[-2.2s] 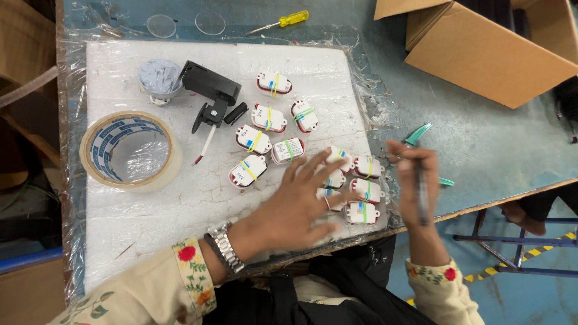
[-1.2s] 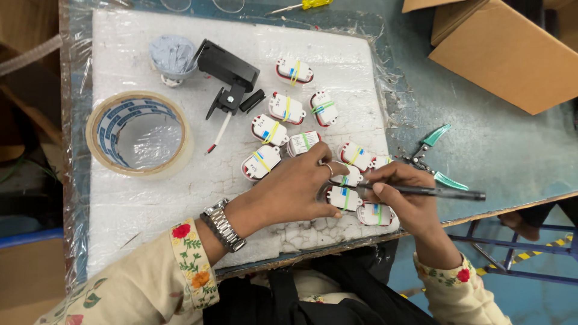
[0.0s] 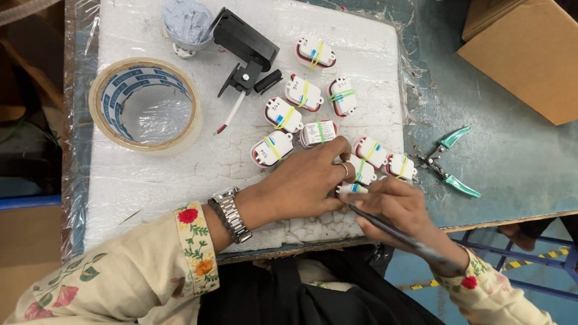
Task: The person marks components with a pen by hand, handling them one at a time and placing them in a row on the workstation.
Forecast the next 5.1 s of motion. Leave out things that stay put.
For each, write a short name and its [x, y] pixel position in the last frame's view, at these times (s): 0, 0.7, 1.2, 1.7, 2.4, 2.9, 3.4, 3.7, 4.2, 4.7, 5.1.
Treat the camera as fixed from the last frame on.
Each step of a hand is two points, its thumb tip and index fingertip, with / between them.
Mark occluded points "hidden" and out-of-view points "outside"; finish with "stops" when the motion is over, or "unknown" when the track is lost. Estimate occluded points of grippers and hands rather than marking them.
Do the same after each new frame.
black pen: [402, 237] [413, 197] [410, 197] [409, 197] [410, 196] [411, 193] [411, 198] [411, 197] [422, 174] [419, 173] [417, 172]
left hand: [340, 208]/[345, 180] [342, 210]/[346, 181] [342, 209]/[346, 181] [342, 211]/[346, 181] [341, 210]/[346, 181] [341, 211]/[345, 180] [340, 210]/[346, 180] [341, 211]/[346, 180] [338, 178]/[350, 154] [345, 181]/[346, 164] [344, 182]/[347, 164]
right hand: [364, 214]/[370, 205] [356, 198]/[365, 194] [354, 197]/[365, 194] [353, 197]/[363, 194] [354, 195]/[363, 192] [355, 193]/[363, 190] [355, 191]/[361, 188] [356, 191]/[363, 188] [367, 172]/[374, 169] stops

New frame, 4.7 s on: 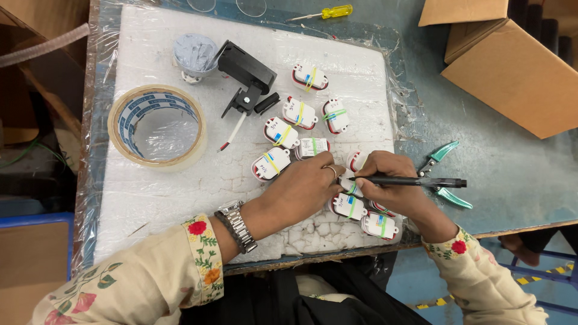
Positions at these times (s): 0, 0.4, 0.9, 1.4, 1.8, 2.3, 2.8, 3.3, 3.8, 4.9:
black pen: [409, 181] [407, 181] [407, 179] [407, 179] [407, 179] [407, 179] [430, 163] [409, 168] [413, 168] [407, 161]
white component with yellow band: [357, 162] [357, 162] [357, 162] [357, 162] [357, 162] [357, 162] [357, 162] [366, 160] [364, 160] [367, 151]
left hand: [340, 191]/[340, 175] [339, 191]/[341, 174] [340, 191]/[341, 175] [339, 192]/[342, 175] [340, 191]/[343, 176] [339, 191]/[343, 176] [334, 192]/[342, 167] [342, 192]/[345, 160] [337, 153]/[356, 141] [348, 165]/[347, 155]
right hand: [358, 181]/[366, 179] [357, 181]/[365, 178] [356, 182]/[364, 179] [358, 180]/[363, 178] [358, 180]/[364, 178] [358, 176]/[364, 175] [374, 163]/[377, 163] [363, 162]/[367, 160] [366, 156]/[369, 154] [360, 162]/[363, 159]

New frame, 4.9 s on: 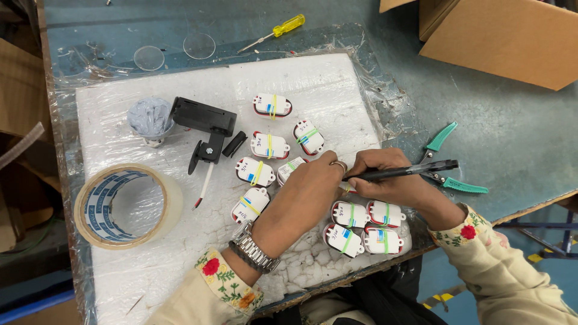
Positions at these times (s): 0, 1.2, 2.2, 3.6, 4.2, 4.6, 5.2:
black pen: [402, 171] [402, 170] [402, 169] [474, 217] [443, 250] [444, 254] [423, 256]
white component with green band: [343, 240] [343, 240] [343, 240] [343, 240] [331, 233] [319, 212] [302, 182]
white component with yellow band: [347, 184] [347, 186] [348, 186] [333, 156] [321, 152] stops
left hand: [339, 192]/[336, 182] [341, 195]/[335, 184] [341, 196]/[335, 184] [330, 184]/[341, 154] [348, 245]/[353, 220] [331, 182]/[331, 172] [353, 246]/[349, 209]
right hand: [353, 183]/[356, 179] [354, 180]/[355, 176] [354, 178]/[357, 176] [421, 196]/[423, 191] [418, 215]/[405, 204] [422, 222]/[407, 210] [397, 229]/[396, 214]

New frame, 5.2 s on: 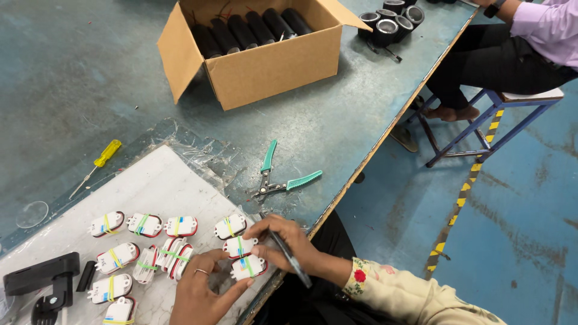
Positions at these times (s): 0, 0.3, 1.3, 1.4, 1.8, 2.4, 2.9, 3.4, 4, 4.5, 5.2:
black pen: [287, 255] [281, 258] [250, 251] [248, 253] [265, 251] [264, 248] [258, 250] [256, 254] [251, 256] stops
white component with green band: [248, 267] [243, 266] [217, 282] [217, 282] [210, 282] [213, 279] [209, 280] [195, 292] stops
white component with green band: [240, 246] [237, 244] [211, 243] [210, 244] [205, 240] stops
left hand: [247, 282]/[226, 254] [242, 286]/[226, 261] [216, 299]/[215, 271] [216, 299]/[214, 271] [211, 297]/[212, 271] [217, 296]/[214, 262] [213, 298]/[213, 263] [208, 306]/[207, 272] stops
right hand: [252, 250]/[249, 237] [250, 254]/[248, 241] [225, 249]/[221, 238] [226, 247]/[222, 238] [237, 250]/[218, 248] [229, 258]/[221, 256] [224, 269]/[223, 261] [224, 273]/[221, 268] [214, 277]/[217, 271] stops

